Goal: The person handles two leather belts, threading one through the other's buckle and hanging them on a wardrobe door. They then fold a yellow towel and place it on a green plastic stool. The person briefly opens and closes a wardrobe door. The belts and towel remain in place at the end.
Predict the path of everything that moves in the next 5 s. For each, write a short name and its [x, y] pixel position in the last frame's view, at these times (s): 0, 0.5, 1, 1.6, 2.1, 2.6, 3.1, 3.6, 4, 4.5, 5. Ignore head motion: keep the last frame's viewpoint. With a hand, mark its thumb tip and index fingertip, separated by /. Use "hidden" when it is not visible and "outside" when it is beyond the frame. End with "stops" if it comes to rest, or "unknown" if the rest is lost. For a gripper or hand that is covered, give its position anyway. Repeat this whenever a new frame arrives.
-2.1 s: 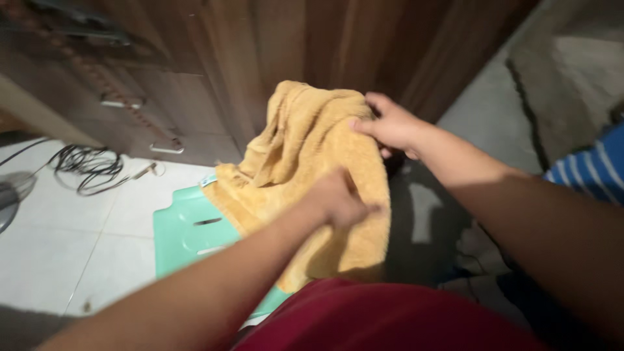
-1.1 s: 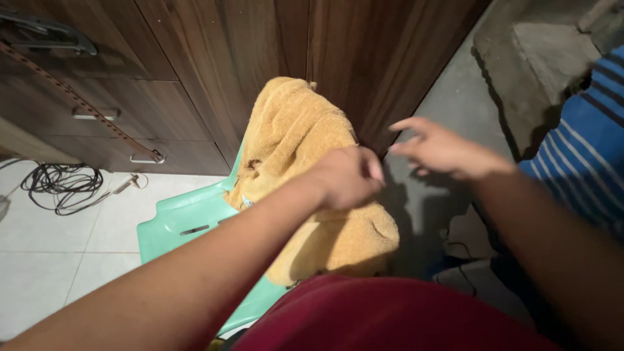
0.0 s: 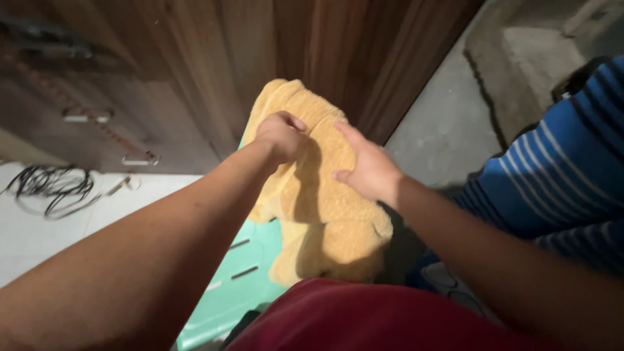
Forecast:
yellow towel: [317, 185] [316, 174] [307, 183] [278, 164] [224, 164] [192, 166] [98, 242] [85, 265] [96, 277] [93, 298] [85, 288]
green plastic chair: [239, 273] [239, 273] [239, 273] [123, 261] [76, 274] [31, 291] outside outside outside outside outside
left hand: [306, 136]/[299, 128] [306, 121]/[299, 115] [305, 147]/[292, 130] [284, 210]/[272, 193] [289, 230]/[238, 168] [238, 246]/[202, 177] [83, 319]/[69, 285] outside outside outside [75, 338]/[39, 323]
right hand: [334, 174]/[338, 120] [338, 179]/[346, 125] [335, 167]/[343, 128] [286, 118]/[289, 99] [241, 126]/[246, 118] [205, 139]/[211, 141] [85, 203]/[105, 209] [90, 170]/[45, 172] [72, 153]/[64, 142] [83, 156]/[82, 151] [86, 221]/[46, 236]

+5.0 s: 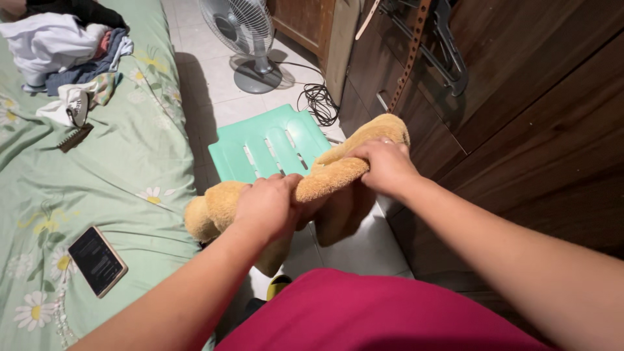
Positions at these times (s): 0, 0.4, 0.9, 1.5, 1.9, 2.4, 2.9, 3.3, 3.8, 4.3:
yellow towel: [312, 187] [308, 182] [311, 185] [340, 230] stops
green plastic chair: [271, 151] [282, 140] [312, 134] [352, 125] stops
dark wooden wardrobe door: [541, 161] [541, 161] [541, 161] [541, 161] [541, 161] outside outside outside outside outside
left hand: [293, 207]/[298, 181] [272, 183]/[290, 174] [271, 177]/[280, 159] [488, 209]/[497, 212] [622, 283]/[612, 281] outside outside outside outside outside
right hand: [368, 175]/[350, 156] [361, 175]/[348, 161] [356, 190]/[348, 164] [568, 262]/[598, 248] outside outside outside outside outside outside

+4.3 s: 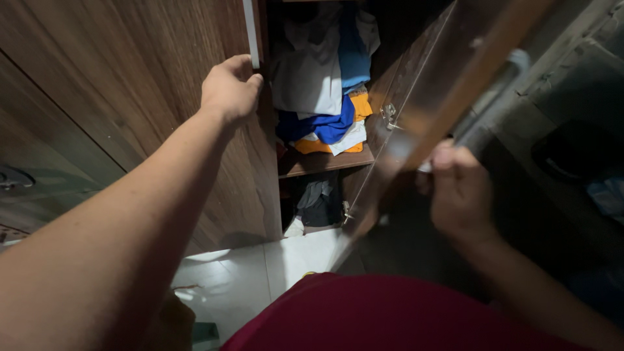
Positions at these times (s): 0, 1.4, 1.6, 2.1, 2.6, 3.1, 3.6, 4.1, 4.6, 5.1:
yellow towel: [175, 322] [175, 322] [175, 322] [175, 322] [175, 322] [175, 322] [175, 322] [175, 322] [175, 322] outside
green plastic chair: [205, 333] [205, 333] [205, 333] [205, 333] [205, 333] [205, 333] [205, 333] [205, 333] [205, 333] outside
dark wooden wardrobe door: [434, 122] [321, 61] [288, 92] stops
dark wooden wardrobe door: [171, 83] [99, 108] [90, 114] [171, 172] [166, 184] [130, 147] [100, 129] [81, 148] [144, 151] [144, 151]
left hand: [259, 77]/[253, 60] [198, 56]/[204, 63] [189, 66]/[195, 76] [157, 148]/[160, 146] [134, 166]/[138, 163] [148, 159]/[149, 157] [179, 97]/[169, 108] [167, 89]/[160, 97] [81, 299]/[68, 293] outside
right hand: [441, 149]/[427, 167] [240, 84]/[257, 71] [252, 146]/[256, 124] [249, 190]/[244, 172] [248, 201]/[241, 184] [257, 207]/[256, 203] [257, 207]/[258, 203] [254, 209]/[254, 205] [194, 266]/[191, 262] outside

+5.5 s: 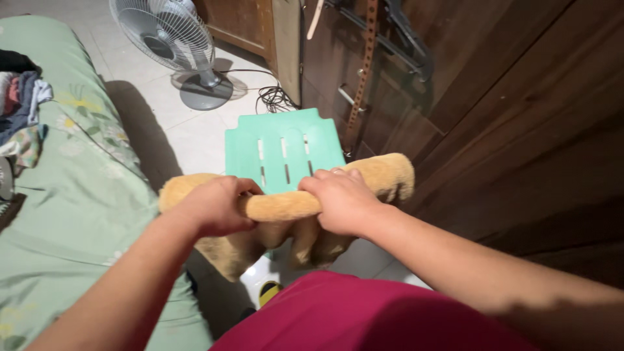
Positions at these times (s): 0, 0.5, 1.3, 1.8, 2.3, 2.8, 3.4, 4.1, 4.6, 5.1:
yellow towel: [283, 210] [275, 211] [294, 214] [403, 233] [453, 266] [445, 248] stops
green plastic chair: [283, 153] [260, 155] [277, 165] [278, 217] [307, 224] [347, 189] stops
left hand: [253, 227]/[260, 197] [263, 224]/[262, 206] [269, 231]/[269, 209] [331, 312]/[346, 299] [339, 316]/[350, 304] [336, 286]/[346, 278] [324, 163]/[332, 158] [287, 91]/[288, 95] [266, 83]/[255, 86] [290, 55]/[277, 62]
right hand: [326, 209]/[305, 193] [347, 205]/[334, 181] [339, 195]/[336, 193] [454, 236]/[458, 236] [528, 281]/[547, 289] [469, 213]/[495, 194] [416, 130]/[437, 109] [329, 92]/[338, 78] [384, 71]/[393, 58] [371, 35]/[380, 22]

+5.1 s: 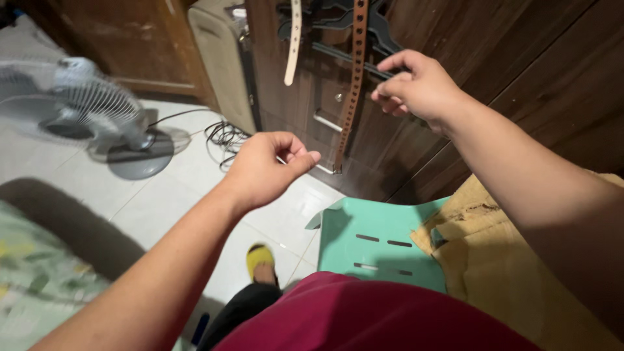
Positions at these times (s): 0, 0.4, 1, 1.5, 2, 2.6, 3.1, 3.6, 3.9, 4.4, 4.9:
brown leather belt with eyelets: [358, 63] [367, 24] [354, 14] [369, 5] [336, 18] [334, 34] [328, 39] [346, 37] [345, 40] [315, 69] [297, 52]
left hand: [315, 154]/[298, 163] [299, 45]/[296, 49] [304, 24]/[304, 34] [282, 11]/[303, 59] [296, 85]/[296, 94] [300, 28]/[307, 50] [296, 45]/[311, 72] [283, 24]/[304, 43] [288, 22]/[306, 48] [289, 45]/[299, 61] [276, 37]/[295, 53]
right hand: [382, 88]/[381, 69] [360, 53]/[369, 33] [337, 59]/[353, 43] [354, 44]/[358, 44] [314, 66]/[317, 62] [305, 112]/[292, 128] outside [338, 37]/[317, 44] outside [314, 83]/[327, 72] [270, 69]/[286, 53]

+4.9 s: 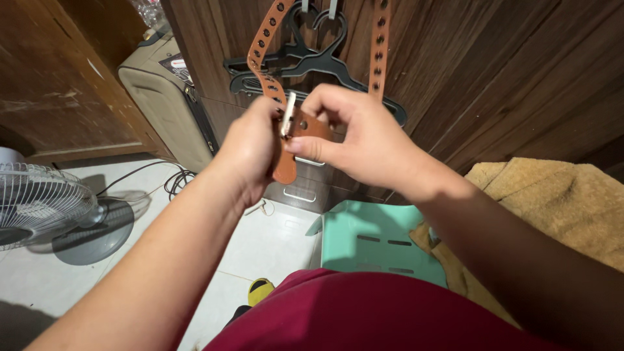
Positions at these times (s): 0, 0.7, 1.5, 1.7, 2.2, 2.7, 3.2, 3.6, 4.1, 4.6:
brown leather belt with eyelets: [297, 117] [320, 101] [345, 94] [347, 90] [346, 99] [334, 72] [315, 101] [297, 96] [296, 93] [288, 84]
left hand: [276, 108]/[297, 118] [277, 90]/[294, 95] [304, 84]/[311, 96] [316, 83]/[322, 98] [322, 93]/[315, 111] [335, 110]/[319, 102] [267, 50]/[271, 64] [198, 58]/[221, 63] [235, 42]/[267, 70] [306, 102]/[305, 102]
right hand: [290, 150]/[302, 130] [322, 122]/[313, 96] [334, 120]/[347, 77] [356, 98]/[347, 64] [335, 115]/[337, 82] [347, 112]/[332, 89] [318, 118]/[306, 97] [306, 104]/[309, 94] [307, 109]/[315, 95] [306, 112]/[311, 101]

